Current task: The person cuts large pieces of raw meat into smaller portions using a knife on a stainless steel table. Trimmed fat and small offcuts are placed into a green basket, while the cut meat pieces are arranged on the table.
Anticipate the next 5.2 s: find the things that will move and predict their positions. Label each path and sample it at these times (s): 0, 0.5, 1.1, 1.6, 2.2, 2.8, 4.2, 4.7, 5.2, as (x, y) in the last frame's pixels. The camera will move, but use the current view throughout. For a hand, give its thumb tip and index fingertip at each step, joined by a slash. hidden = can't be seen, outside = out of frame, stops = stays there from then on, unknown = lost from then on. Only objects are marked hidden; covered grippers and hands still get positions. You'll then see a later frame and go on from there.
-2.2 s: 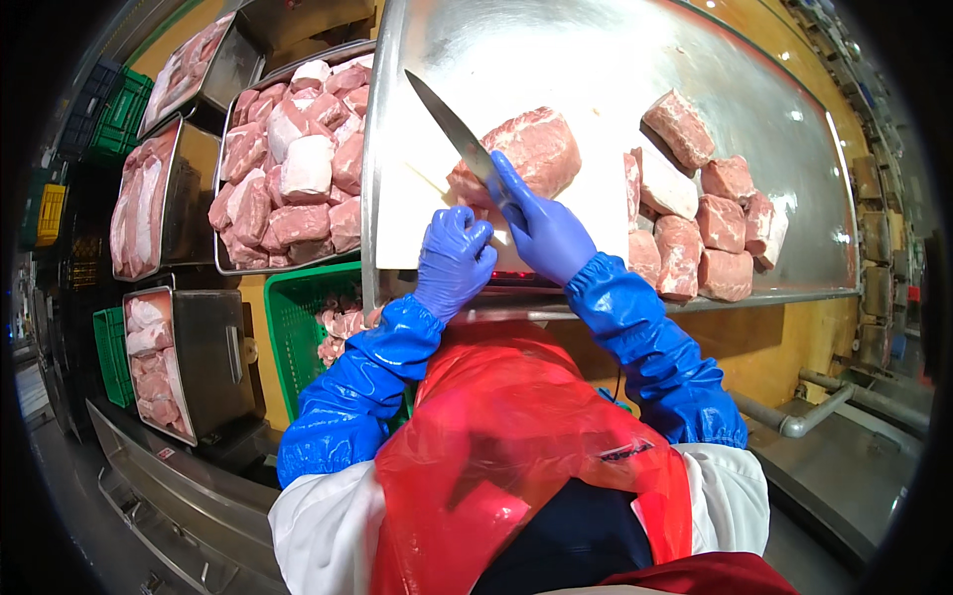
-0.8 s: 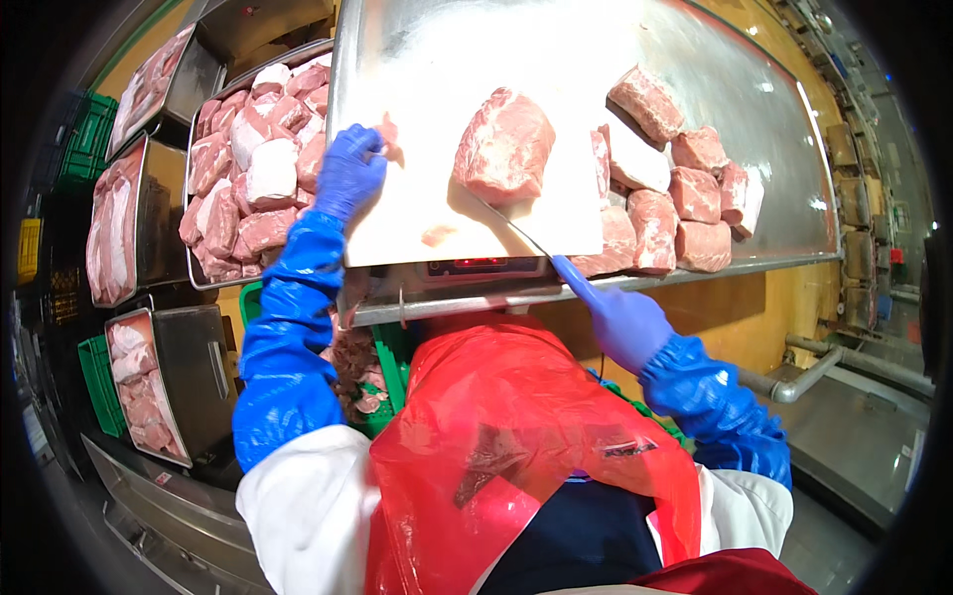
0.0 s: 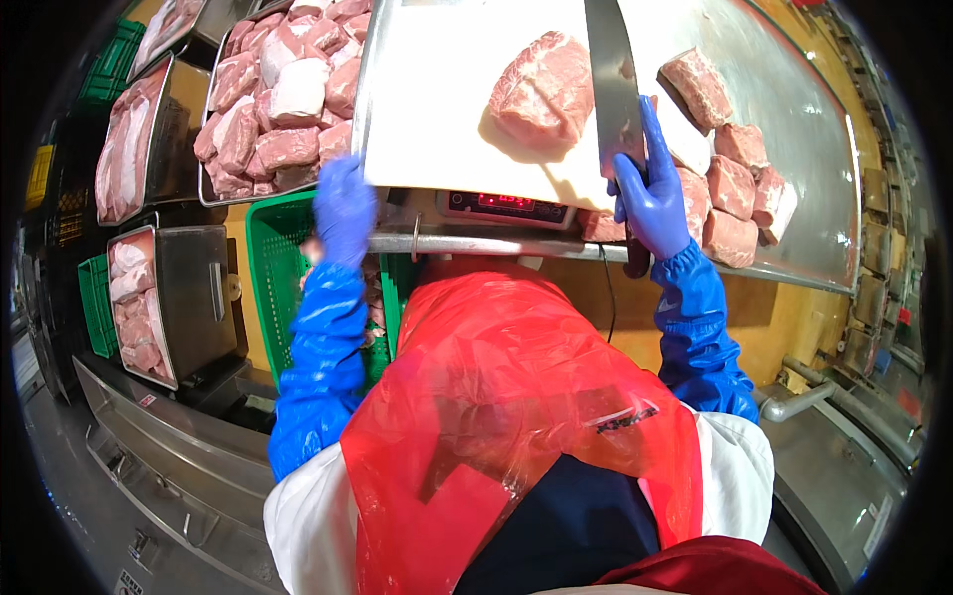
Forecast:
large kitchen knife: (618, 112) (668, 157) (598, 73) (571, 222) (527, 185) (584, 170) (709, 212) (571, 104) (555, 86)
pink pork loin chunk: (542, 94) (540, 106) (526, 108) (526, 108) (525, 105) (548, 112) hidden hidden hidden
pork loin chunk with fat streaks: (691, 205) (691, 205) (691, 205) (691, 205) (691, 205) (691, 205) (660, 203) (518, 95) (526, 101)
thin pink meat slice: hidden hidden hidden hidden (473, 125) (295, 184) hidden hidden hidden
left hand: (368, 176)/(362, 155) (590, 85)/(587, 76) (448, 145)/(437, 118) (460, 144)/(455, 128) (471, 163)/(467, 164) (313, 222)/(315, 220) (692, 193)/(675, 181) (543, 66)/(533, 35) (441, 121)/(439, 112)
right hand: (618, 163)/(639, 106) (648, 191)/(687, 157) (600, 137)/(616, 87) (628, 290)/(610, 235) (570, 263)/(545, 191) (627, 251)/(631, 191) (691, 223)/(688, 216) (571, 89)/(556, 87) (563, 150)/(565, 123)

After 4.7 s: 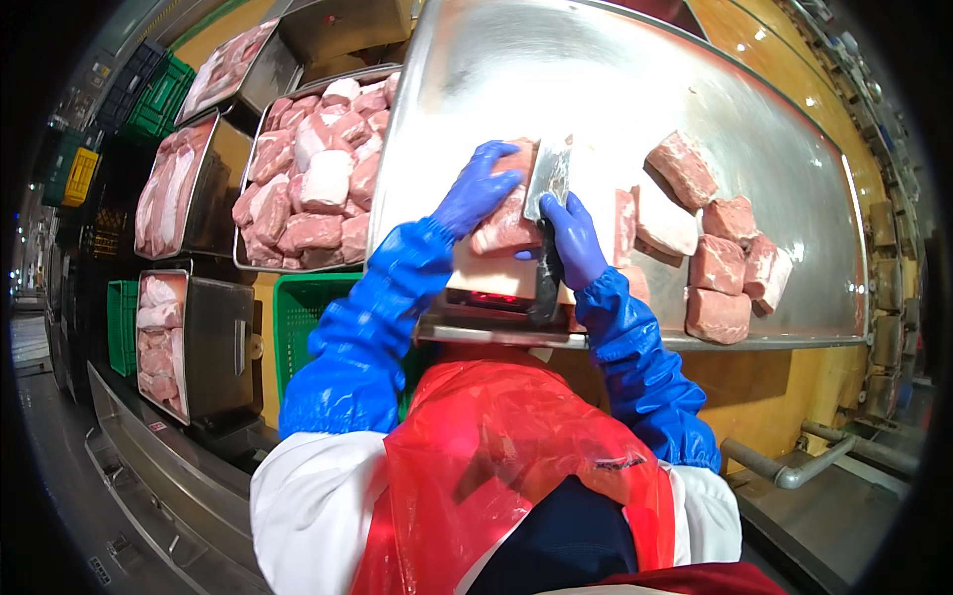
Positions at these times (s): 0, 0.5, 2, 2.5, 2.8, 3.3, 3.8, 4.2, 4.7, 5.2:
large kitchen knife: (548, 208) (530, 194) (524, 152) (532, 215) (526, 276) (470, 197) (460, 185) (479, 273) (504, 290) (563, 232)
pork loin chunk with fat streaks: (508, 201) (516, 205) (516, 205) (516, 205) (516, 205) (516, 205) (526, 209) (515, 218) stops
long meat strip: hidden hidden hidden hidden hidden hidden (472, 229) (445, 258) (438, 202) (351, 347)
left hand: (525, 174)/(518, 145) (439, 226)/(439, 218) (362, 323)/(352, 303) (439, 233)/(435, 222) (475, 236)/(475, 230) (473, 237)/(464, 236) (464, 268)/(457, 264) (424, 262)/(422, 252) (398, 163)/(390, 165) (338, 367)/(333, 356)
right hand: (547, 195)/(537, 193) (536, 252)/(541, 227) (532, 190)/(542, 134) (560, 267)/(563, 217) (564, 341)/(554, 293) (503, 275)/(494, 215) (492, 279)/(481, 215) (514, 377)/(501, 303) (537, 377)/(515, 307) (572, 293)/(591, 235)

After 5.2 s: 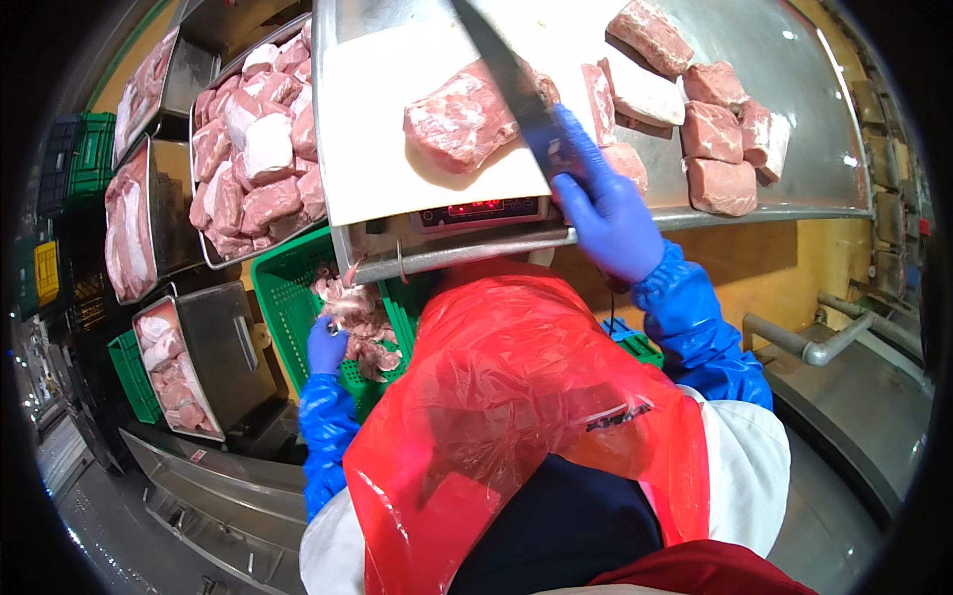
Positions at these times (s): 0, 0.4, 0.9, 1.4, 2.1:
large kitchen knife: (532, 112) (631, 126) (548, 19) (461, 136) (431, 117)
pork loin chunk with fat streaks: (474, 115) (464, 110) (491, 105) (482, 98) (486, 98)
left hand: (339, 327)/(332, 317) (511, 68)/(499, 61) (446, 107)/(433, 111) (460, 168)/(455, 157) (465, 181)/(461, 171)
right hand: (561, 180)/(567, 108) (625, 183)/(643, 136) (542, 40)/(553, 16) (537, 202)/(506, 151) (524, 194)/(492, 139)

